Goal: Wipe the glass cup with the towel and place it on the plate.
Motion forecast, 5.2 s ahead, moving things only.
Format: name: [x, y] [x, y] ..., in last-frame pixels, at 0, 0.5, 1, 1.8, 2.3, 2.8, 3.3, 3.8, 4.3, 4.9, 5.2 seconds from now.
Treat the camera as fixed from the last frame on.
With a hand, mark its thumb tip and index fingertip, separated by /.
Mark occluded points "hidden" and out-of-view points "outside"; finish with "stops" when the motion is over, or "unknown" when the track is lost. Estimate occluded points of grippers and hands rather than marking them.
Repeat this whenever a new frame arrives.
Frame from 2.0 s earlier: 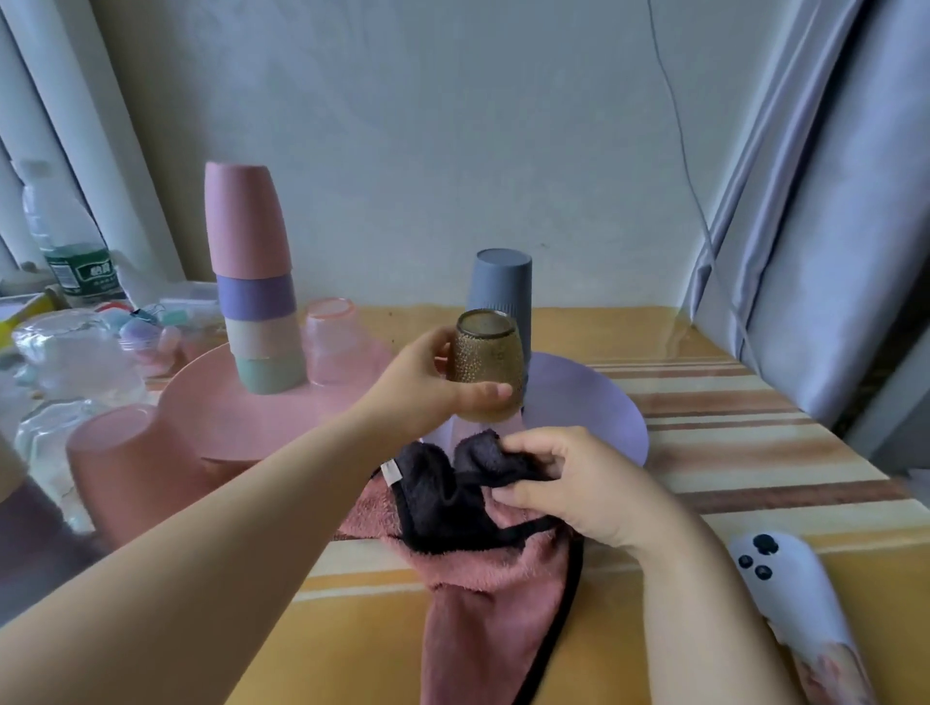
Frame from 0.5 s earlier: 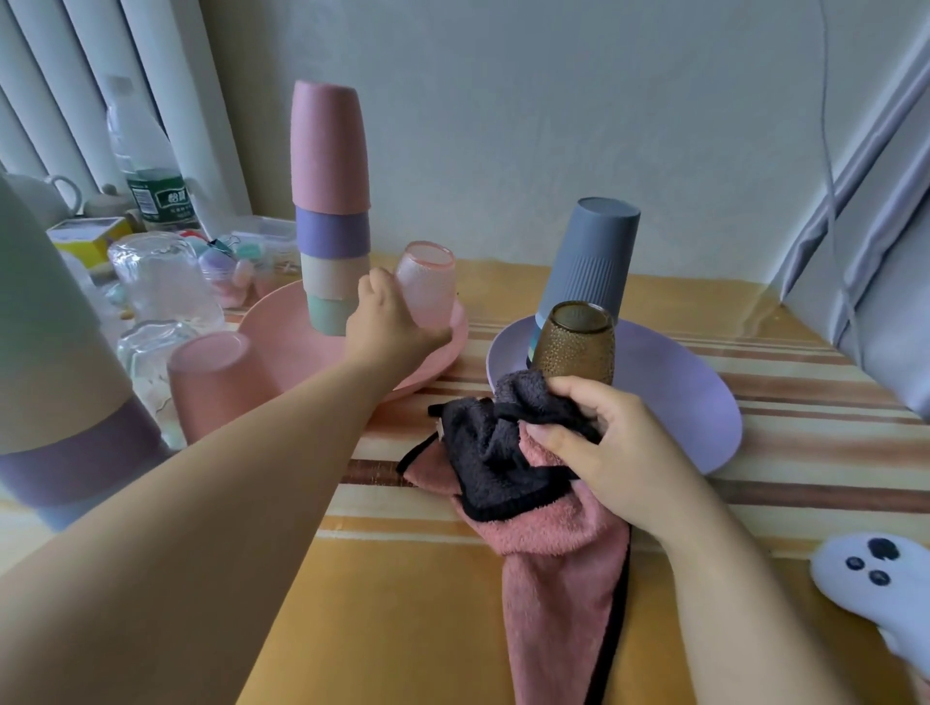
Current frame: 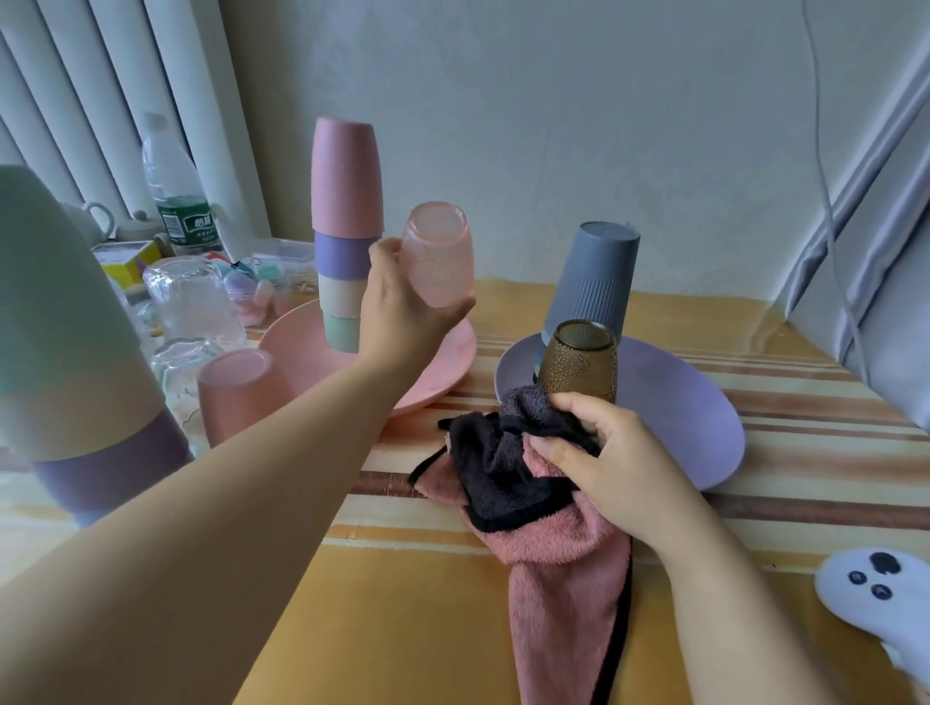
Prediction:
pink textured glass cup: [437, 254] [385, 401] [319, 371] [362, 409] [375, 408] [378, 392] [431, 423] [419, 394] [418, 431] [413, 425] [403, 422]
black and pink towel: [541, 516] [503, 539] [496, 549] [469, 485] [462, 514] [407, 522] [465, 508] [433, 532] [437, 546] [434, 539] [430, 550]
left hand: [469, 296]/[403, 246] [433, 450]/[392, 402] [356, 407]/[336, 371] [392, 434]/[374, 412] [400, 441]/[390, 406] [406, 428]/[412, 389] [427, 455]/[446, 402] [406, 421]/[390, 367] [445, 458]/[446, 415] [368, 395]/[379, 421] [443, 445]/[414, 406]
right hand: [527, 439]/[522, 399] [445, 430]/[452, 388] [482, 480]/[420, 402] [556, 419]/[554, 401] [470, 410]/[487, 426] [391, 439]/[399, 363] [491, 389]/[462, 375] [464, 396]/[441, 390] [446, 397]/[428, 379] [470, 397]/[443, 376] [455, 421]/[424, 392]

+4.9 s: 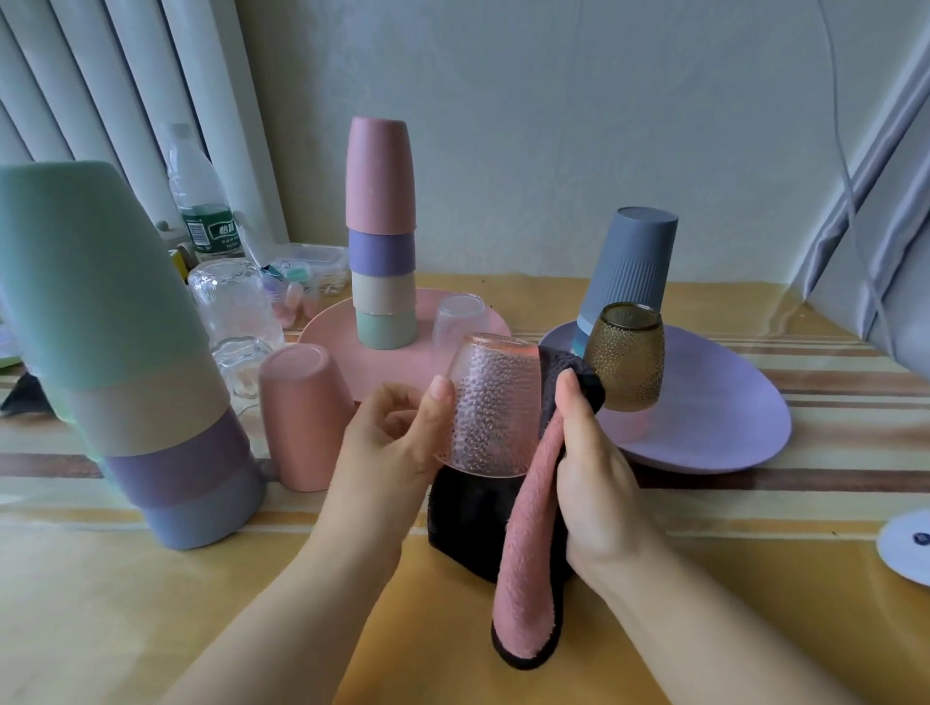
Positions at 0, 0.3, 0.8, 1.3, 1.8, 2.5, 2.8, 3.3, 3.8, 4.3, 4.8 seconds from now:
pink textured glass cup: [490, 404] [483, 400] [474, 405] [482, 399] [482, 397] [485, 421] [450, 389] [500, 318] [641, 304] [636, 315] [630, 316]
black and pink towel: [516, 516] [514, 526] [511, 526] [516, 532] [517, 528] [524, 537] [511, 531] [574, 506] [610, 505] [611, 509] [589, 503]
left hand: [447, 376]/[443, 406] [519, 423]/[483, 388] [454, 375]/[499, 388] [512, 424]/[478, 385] [451, 395]/[459, 386] [526, 468]/[503, 404] [471, 418]/[468, 375] [536, 355]/[484, 313] [657, 338]/[627, 285] [654, 341]/[610, 299] [488, 351]/[425, 317]
right hand: [553, 371]/[501, 360] [532, 398]/[490, 375] [522, 391]/[470, 376] [529, 396]/[484, 375] [531, 378]/[478, 379] [533, 377]/[490, 379] [508, 399]/[492, 410] [625, 443]/[542, 398] [612, 424]/[592, 395] [614, 424]/[592, 395] [586, 421]/[571, 399]

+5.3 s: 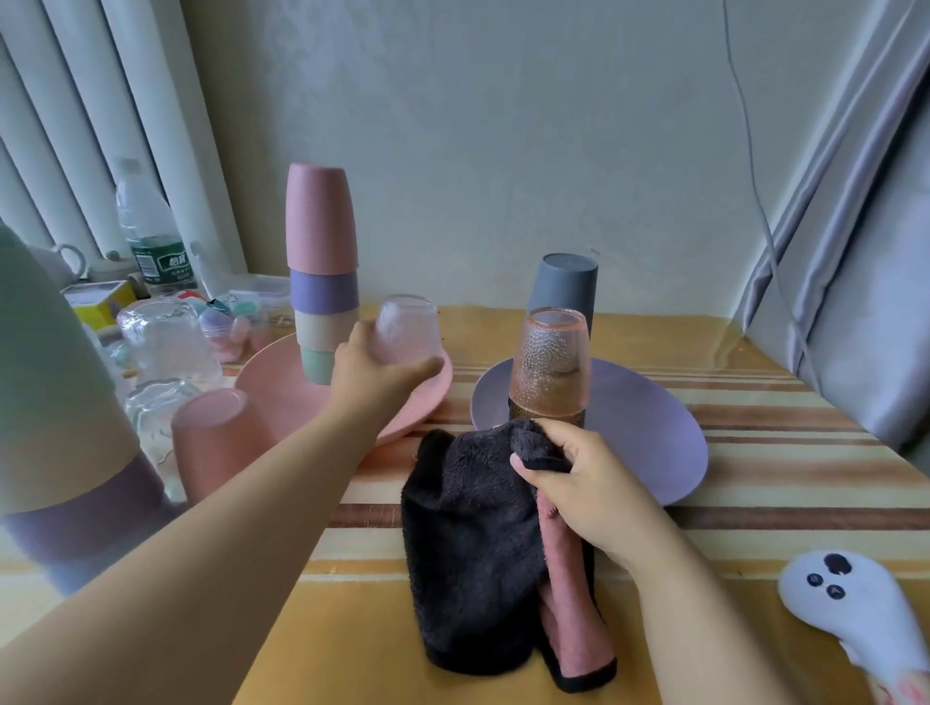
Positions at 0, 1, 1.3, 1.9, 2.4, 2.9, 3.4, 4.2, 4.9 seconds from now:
clear textured glass cup: [407, 336] [407, 468] [363, 439] [389, 457] [388, 442] [365, 441] [387, 457] [394, 473] [365, 445]
black and pink towel: [500, 545] [435, 550] [391, 556] [416, 562] [416, 560] [412, 567] [427, 561] [425, 568] [397, 577]
left hand: [450, 360]/[394, 328] [415, 491]/[434, 439] [371, 443]/[362, 410] [416, 490]/[410, 426] [345, 439]/[386, 430] [399, 461]/[382, 406] [373, 458]/[413, 424] [384, 458]/[420, 454] [390, 453]/[379, 436]
right hand: [505, 455]/[493, 441] [470, 420]/[431, 403] [421, 440]/[393, 430] [431, 434]/[431, 400] [434, 427]/[407, 415] [403, 453]/[409, 395] [452, 441]/[409, 430] [430, 433]/[413, 414] [413, 454]/[399, 434]

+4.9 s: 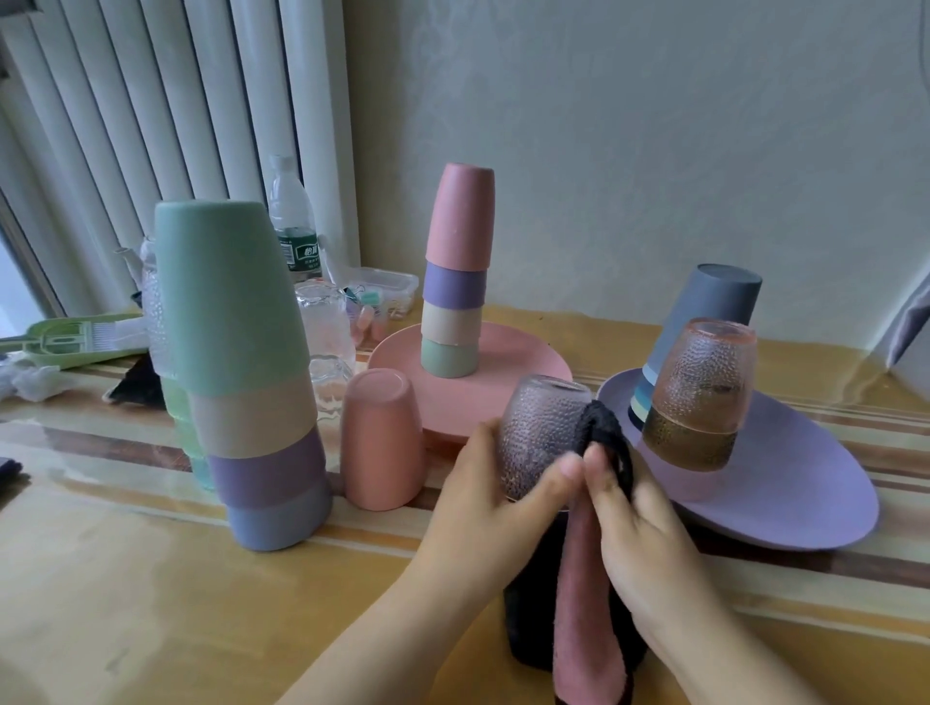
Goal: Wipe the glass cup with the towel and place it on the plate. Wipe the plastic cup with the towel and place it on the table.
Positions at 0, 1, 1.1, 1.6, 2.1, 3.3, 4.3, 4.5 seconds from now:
clear textured glass cup: [543, 438] [535, 441] [538, 444] [557, 511] [573, 495] [728, 333] [720, 335] [720, 335]
black and pink towel: [575, 574] [538, 569] [533, 572] [563, 585] [556, 568] [545, 557] [609, 556] [609, 556]
left hand: [577, 448]/[540, 431] [591, 482]/[547, 430] [590, 489]/[543, 420] [602, 567]/[594, 477] [599, 540]/[576, 458] [766, 366]/[711, 323] [519, 403]/[519, 392] [498, 360]/[499, 352]
right hand: [595, 452]/[570, 431] [581, 458]/[554, 408] [586, 449]/[563, 405] [592, 444]/[556, 437] [621, 421]/[588, 427] [646, 475]/[618, 430] [514, 353]/[532, 317] [468, 271]/[525, 239]

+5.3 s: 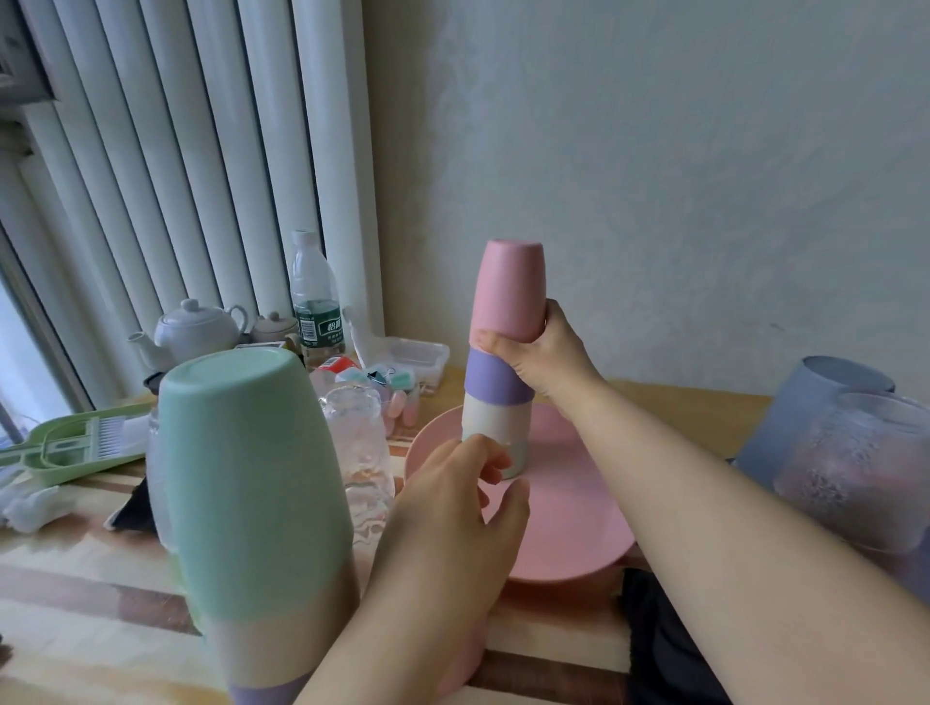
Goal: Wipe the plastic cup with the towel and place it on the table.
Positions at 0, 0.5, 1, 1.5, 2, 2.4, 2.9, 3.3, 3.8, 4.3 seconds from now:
pink plastic cup: [509, 295] [540, 244] [711, 584] [628, 606] [632, 633] [623, 634] [640, 641] [699, 694] [667, 629] outside
black and pink towel: [666, 647] [666, 647] [666, 647] [675, 690] [643, 515] [632, 591] [594, 578] [630, 622] [586, 638] [654, 628]
left hand: [523, 475]/[517, 468] [515, 464]/[513, 449] outside/[676, 565] [679, 676]/[599, 589] [666, 694]/[602, 607] [642, 685]/[587, 608] outside/[651, 612] outside/[674, 616] [631, 661]/[606, 582] outside/[702, 630]
right hand: [477, 333]/[520, 305] [491, 294]/[539, 265] [645, 697]/[668, 569] outside/[759, 672] [732, 575]/[752, 507] [751, 601]/[760, 628] outside/[725, 566] outside/[669, 550] [711, 671]/[678, 583] [814, 615]/[664, 544]

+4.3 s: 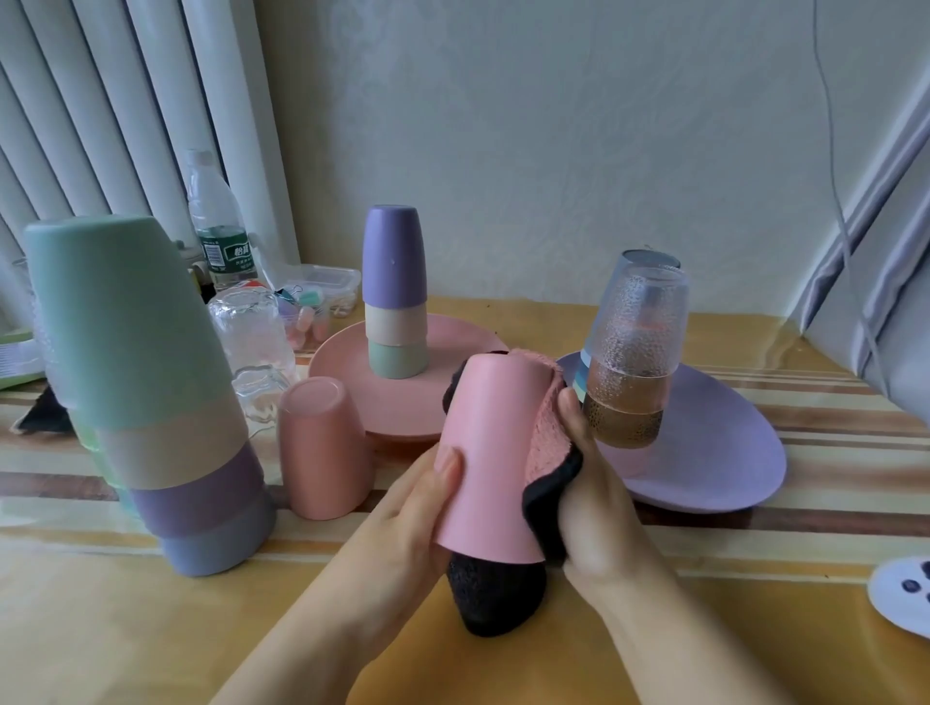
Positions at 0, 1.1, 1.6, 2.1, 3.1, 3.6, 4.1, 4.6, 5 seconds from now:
pink plastic cup: [496, 456] [450, 423] [484, 440] [474, 433] [514, 482] [460, 427] [332, 350] [325, 385] [308, 394]
black and pink towel: [538, 494] [477, 539] [505, 528] [500, 549] [557, 492] [506, 520] [445, 507] [453, 505] [469, 512]
left hand: [463, 450]/[501, 425] [397, 390]/[432, 397] [469, 451]/[497, 426] [435, 413]/[483, 420] [516, 506]/[537, 482] [497, 484]/[448, 425] [380, 393]/[280, 325] [370, 420]/[266, 374] [406, 428]/[405, 387]
right hand: [542, 381]/[479, 370] [503, 432]/[468, 398] [543, 405]/[505, 370] [505, 417]/[460, 402] [569, 385]/[542, 383] [531, 401]/[504, 409] [452, 404]/[435, 423] [467, 414]/[456, 435] [453, 434]/[486, 412]

